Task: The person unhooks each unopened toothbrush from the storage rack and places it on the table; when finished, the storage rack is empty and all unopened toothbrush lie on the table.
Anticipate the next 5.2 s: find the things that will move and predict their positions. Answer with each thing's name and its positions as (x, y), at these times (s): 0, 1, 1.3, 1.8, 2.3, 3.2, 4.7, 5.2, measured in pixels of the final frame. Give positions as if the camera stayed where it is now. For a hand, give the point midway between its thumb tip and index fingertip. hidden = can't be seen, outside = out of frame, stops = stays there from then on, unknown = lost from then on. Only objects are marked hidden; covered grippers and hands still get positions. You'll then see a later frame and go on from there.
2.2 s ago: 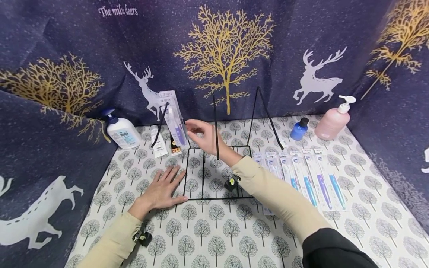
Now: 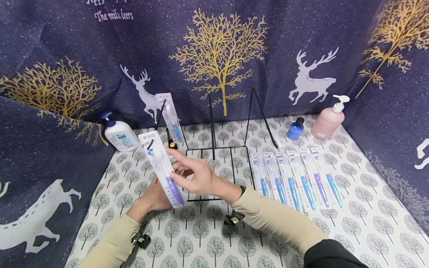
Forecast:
packaged purple toothbrush: (163, 170) (199, 180) (242, 163) (310, 144) (333, 144) (344, 172) (346, 177) (346, 175)
right hand: (168, 164) (210, 176) (253, 162) (321, 141) (343, 137) (347, 162) (346, 161) (303, 151)

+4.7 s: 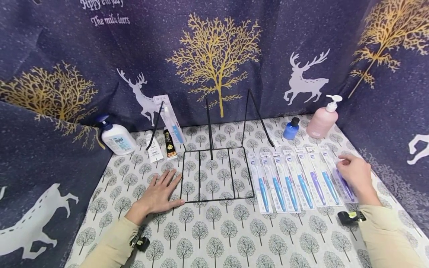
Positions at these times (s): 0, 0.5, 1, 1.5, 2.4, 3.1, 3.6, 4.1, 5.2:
packaged blue toothbrush: (170, 121) (170, 121) (170, 121) (170, 121) (170, 122) (167, 124) (170, 127) (170, 136) (164, 170)
right hand: (340, 160) (299, 150) (254, 146) (213, 139) (177, 122) (173, 122) (176, 122) (173, 130) (168, 164)

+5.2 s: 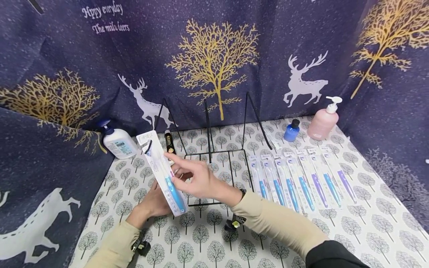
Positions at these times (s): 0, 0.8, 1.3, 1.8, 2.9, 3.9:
packaged blue toothbrush: (163, 173) (174, 184) (239, 162) (314, 137) (362, 163) (357, 174)
right hand: (167, 167) (184, 183) (251, 160) (326, 134) (366, 152) (361, 164)

